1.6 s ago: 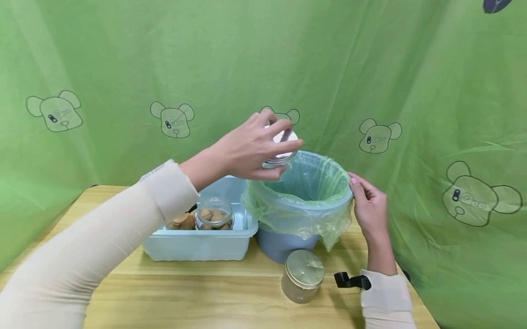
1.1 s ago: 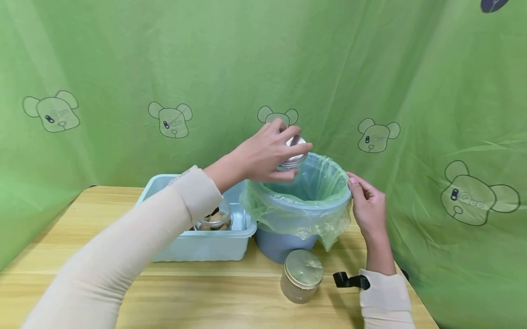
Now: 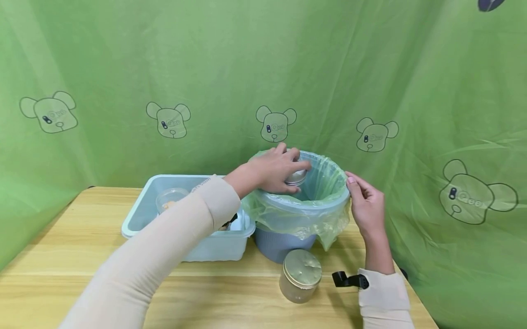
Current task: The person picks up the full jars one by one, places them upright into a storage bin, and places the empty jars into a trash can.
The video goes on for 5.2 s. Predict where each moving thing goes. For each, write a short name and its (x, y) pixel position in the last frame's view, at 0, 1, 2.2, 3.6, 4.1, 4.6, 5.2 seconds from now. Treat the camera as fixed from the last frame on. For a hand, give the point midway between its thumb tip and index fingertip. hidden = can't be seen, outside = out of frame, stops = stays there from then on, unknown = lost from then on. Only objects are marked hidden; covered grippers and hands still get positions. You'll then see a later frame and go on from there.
left hand: (318, 180) (323, 176) (331, 231) (326, 275) (326, 281) (328, 284) (326, 287)

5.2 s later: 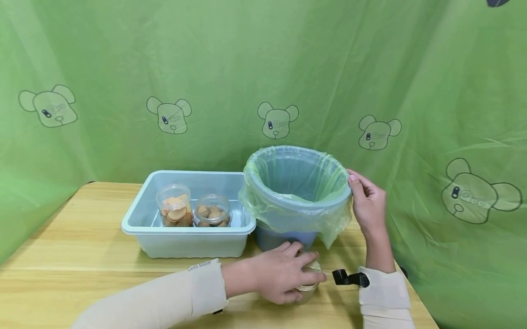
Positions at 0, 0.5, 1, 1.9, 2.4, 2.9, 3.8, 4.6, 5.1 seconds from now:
empty clear jar with gold lid: (303, 277) (303, 279) (306, 280) (311, 281) (314, 280) (319, 272) (329, 252) (329, 202) (314, 173)
left hand: (326, 285) (326, 286) (326, 289) (333, 289) (335, 288) (339, 280) (348, 258) (353, 209) (337, 178)

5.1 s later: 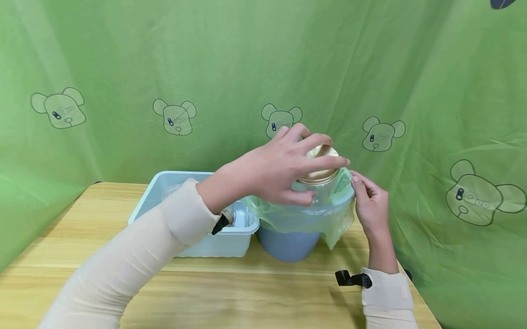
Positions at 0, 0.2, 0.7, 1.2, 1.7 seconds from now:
empty clear jar with gold lid: (317, 174) (313, 168) (302, 168) (299, 173) hidden
left hand: (340, 179) (334, 172) (324, 168) (321, 174) unknown

